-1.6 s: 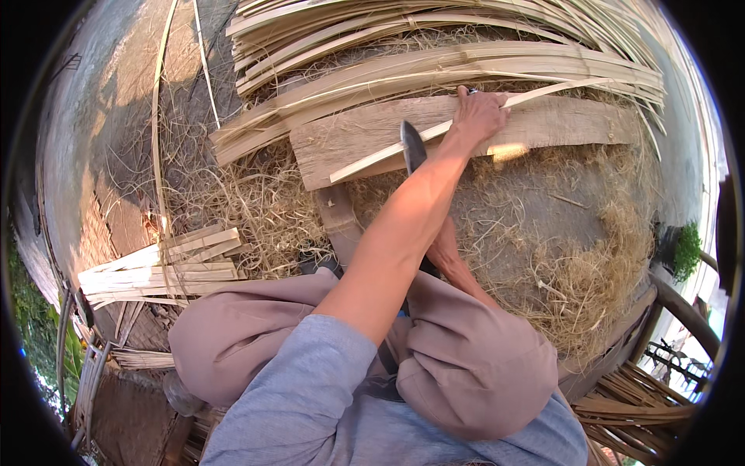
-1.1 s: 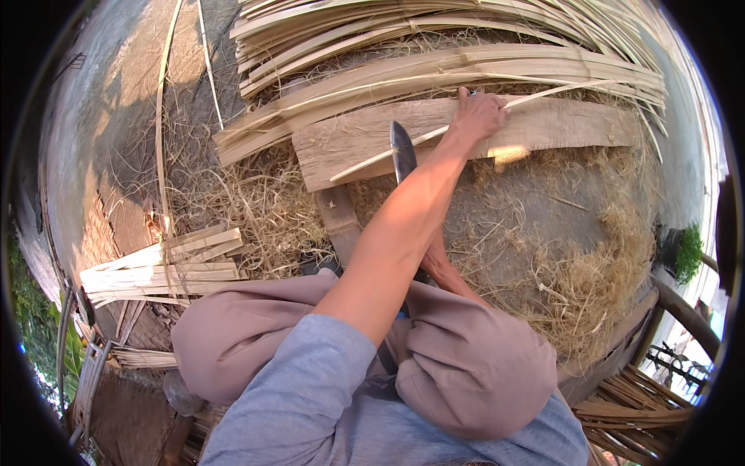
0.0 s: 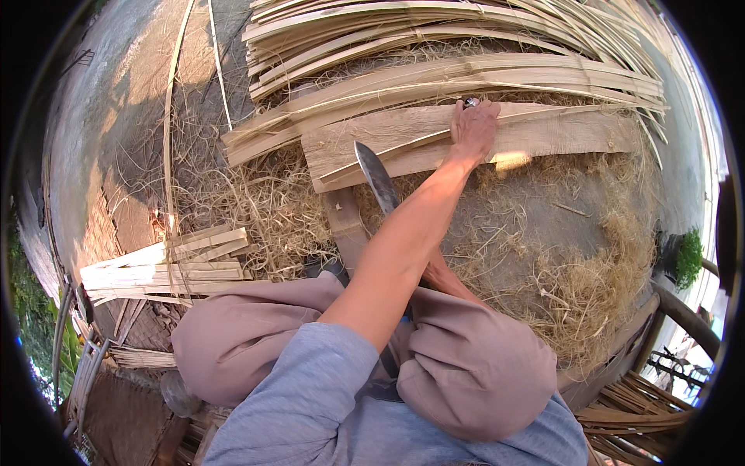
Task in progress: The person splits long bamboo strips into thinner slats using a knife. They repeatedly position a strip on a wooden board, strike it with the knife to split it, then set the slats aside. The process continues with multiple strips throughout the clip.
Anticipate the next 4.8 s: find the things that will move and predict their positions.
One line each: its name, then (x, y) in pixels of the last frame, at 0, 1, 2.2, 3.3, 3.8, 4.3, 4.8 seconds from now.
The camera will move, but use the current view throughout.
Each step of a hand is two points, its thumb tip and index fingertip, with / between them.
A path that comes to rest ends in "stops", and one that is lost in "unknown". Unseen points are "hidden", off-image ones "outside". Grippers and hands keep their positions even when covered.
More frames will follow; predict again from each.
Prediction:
large knife with black handle: (385, 195) (414, 172) (527, 157) (516, 154) (524, 152) (517, 161) (536, 150)
long thin bamboo strip: (476, 125) (471, 125) (522, 125) (507, 143) (507, 139) (502, 148) (480, 145)
left hand: (499, 120)/(492, 116) (500, 120)/(489, 117) (375, 170)/(359, 159) (314, 214)/(301, 227) (320, 215)/(306, 225) (322, 218)/(310, 229) (297, 221)/(282, 241)
right hand: (402, 221)/(406, 211) (380, 233)/(383, 227) (515, 194)/(528, 192) (509, 170)/(512, 191) (512, 174)/(514, 198) (511, 172)/(506, 193) (526, 166)/(529, 187)

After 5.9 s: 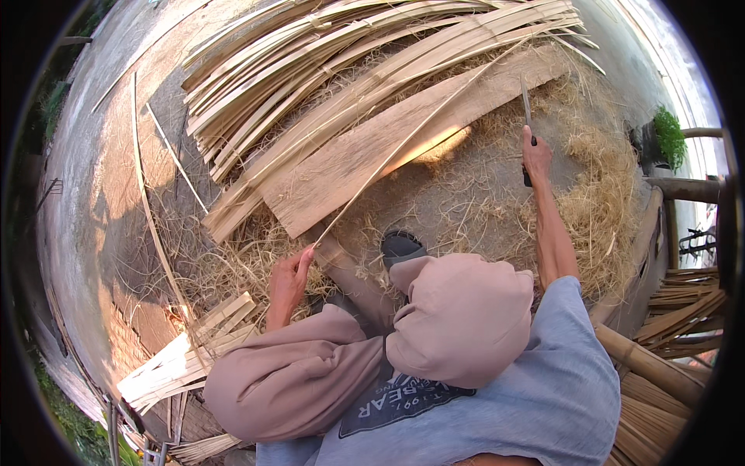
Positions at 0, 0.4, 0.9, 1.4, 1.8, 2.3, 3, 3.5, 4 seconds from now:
large knife with black handle: (529, 121) (391, 175) (447, 118) (431, 148) (420, 138) (360, 239) (498, 109) (384, 197) (472, 111)
long thin bamboo strip: (390, 158) (366, 176) (343, 205) (358, 195) (348, 205) (346, 204) (333, 225) (330, 226) (318, 234)
left hand: (309, 249)/(309, 245) (303, 248)/(306, 257) (290, 271)/(294, 283) (309, 253)/(310, 283) (297, 269)/(299, 291) (318, 247)/(310, 235) (269, 313)/(264, 303) (324, 247)/(316, 236) (283, 285)/(277, 274)
right hand: (507, 129)/(513, 152) (406, 194)/(427, 192) (462, 138)/(478, 152) (442, 163)/(457, 177) (437, 154)/(455, 165) (390, 231)/(409, 227) (480, 118)/(493, 138) (410, 198)/(429, 204) (459, 127)/(474, 146)

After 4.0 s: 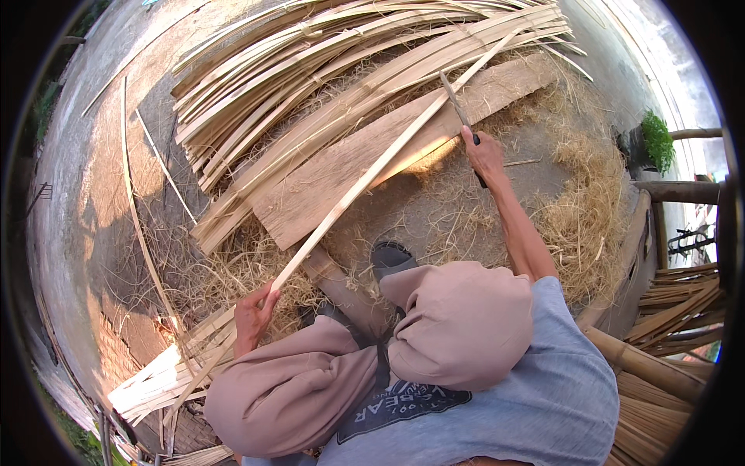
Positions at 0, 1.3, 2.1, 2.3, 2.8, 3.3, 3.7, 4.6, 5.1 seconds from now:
large knife with black handle: (464, 121) (454, 128) (455, 138) (373, 211) (438, 147) (381, 196) (447, 135) (385, 194) (455, 146)
long thin bamboo strip: (310, 243) (310, 251) (322, 240) (324, 239) (321, 241) (309, 252) (294, 271) (315, 248) (317, 247)
left hand: (275, 295)/(268, 283) (286, 299)/(272, 312) (313, 252)/(309, 255) (318, 248)/(315, 266) (309, 249)/(306, 272) (284, 286)/(285, 303) (259, 318)/(258, 335) (309, 261)/(304, 252) (313, 263)/(303, 249)
right hand: (451, 137)/(465, 156) (442, 145)/(456, 161) (456, 152)/(462, 173) (396, 216)/(414, 221) (429, 180)/(444, 191) (412, 186)/(430, 192) (443, 154)/(457, 169) (403, 210)/(421, 212) (438, 170)/(451, 188)

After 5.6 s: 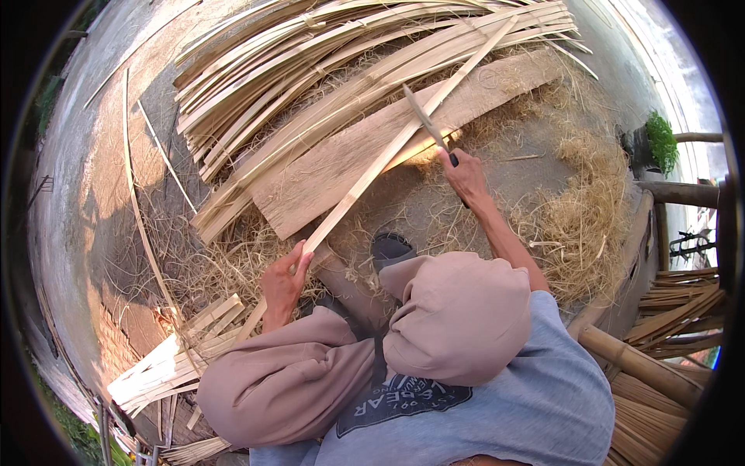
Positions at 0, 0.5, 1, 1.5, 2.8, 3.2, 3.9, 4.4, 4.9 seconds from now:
large knife with black handle: (436, 136) (437, 134) (496, 114) (482, 116) (447, 131) (422, 147) (509, 108) (501, 116) (485, 109)
long thin bamboo strip: (317, 238) (309, 247) (298, 261) (294, 260) (301, 249) (302, 246) (298, 249) (310, 238) (306, 243)
left hand: (308, 256)/(301, 243) (280, 286)/(274, 275) (265, 302)/(263, 296) (256, 304)/(260, 304) (285, 276)/(273, 290) (305, 248)/(291, 259) (275, 283)/(265, 292) (311, 244)/(298, 255) (307, 250)/(300, 260)
right hand: (432, 164)/(446, 180) (437, 153)/(453, 169) (482, 128)/(493, 148) (469, 129)/(480, 147) (452, 145)/(466, 161) (434, 171)/(453, 183) (498, 118)/(506, 143) (480, 128)/(491, 154) (474, 123)/(483, 144)

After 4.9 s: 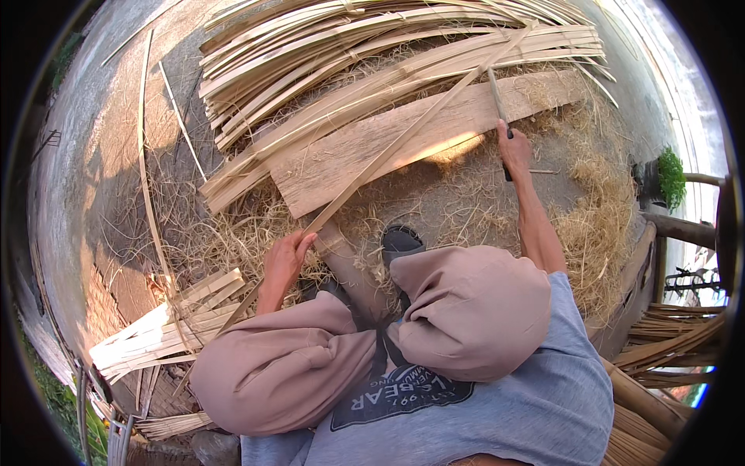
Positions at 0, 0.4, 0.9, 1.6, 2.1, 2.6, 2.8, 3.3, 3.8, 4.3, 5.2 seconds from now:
large knife with black handle: (501, 115) (435, 142) (416, 141) (363, 186) (372, 194) (417, 148) (388, 185) (455, 126) (457, 137) (452, 128) (448, 130)
long thin bamboo strip: (312, 228) (308, 232) (301, 230) (291, 233) (290, 239) (296, 236) (302, 232) (263, 274) (281, 256) (259, 272) (271, 266)
left hand: (313, 235)/(303, 245) (297, 253)/(291, 264) (288, 251)/(283, 256) (272, 263)/(266, 269) (257, 284)/(252, 294) (288, 241)/(286, 243) (293, 241)/(289, 264) (239, 303)/(238, 319) (284, 245)/(279, 277) (260, 273)/(257, 300) (274, 263)/(275, 266)
right hand: (489, 128)/(495, 149) (441, 164)/(457, 169) (431, 162)/(448, 170) (377, 205)/(398, 206) (402, 192)/(424, 199) (424, 164)/(437, 182) (413, 187)/(431, 195) (454, 142)/(466, 164) (445, 164)/(457, 179) (454, 148)/(467, 161) (459, 146)/(473, 161)

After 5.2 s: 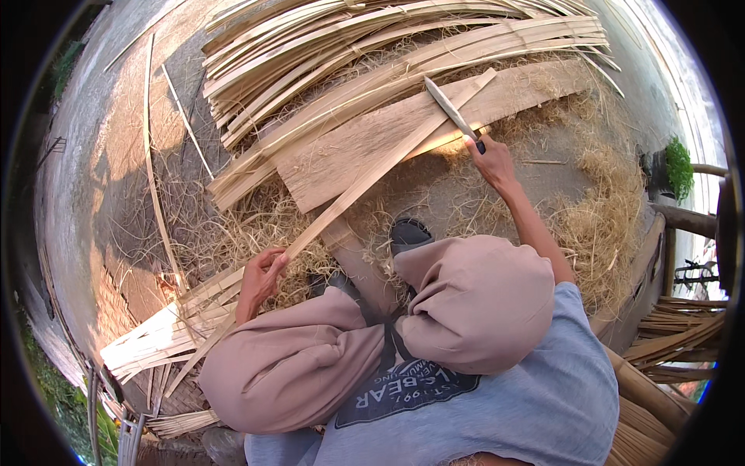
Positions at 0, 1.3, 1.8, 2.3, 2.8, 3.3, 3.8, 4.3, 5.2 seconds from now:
large knife with black handle: (460, 121) (543, 115) (399, 184) (388, 186) (439, 140) (491, 123) (523, 116) (511, 114) (489, 142)
long thin bamboo strip: (282, 260) (311, 240) (316, 233) (320, 231) (322, 223) (315, 229) (297, 240) (273, 270) (296, 253)
left hand: (285, 257)/(286, 259) (326, 233)/(321, 219) (324, 224)/(325, 227) (327, 223)/(325, 238) (338, 205)/(326, 239) (324, 211)/(313, 245) (305, 220)/(293, 252) (281, 253)/(275, 284) (358, 204)/(352, 196)
right hand: (472, 137)/(485, 152) (531, 115)/(534, 140) (415, 203)/(435, 201) (414, 193)/(435, 199) (447, 158)/(459, 174) (487, 139)/(495, 164) (514, 124)/(515, 150) (501, 124)/(506, 150) (479, 164)/(486, 181)

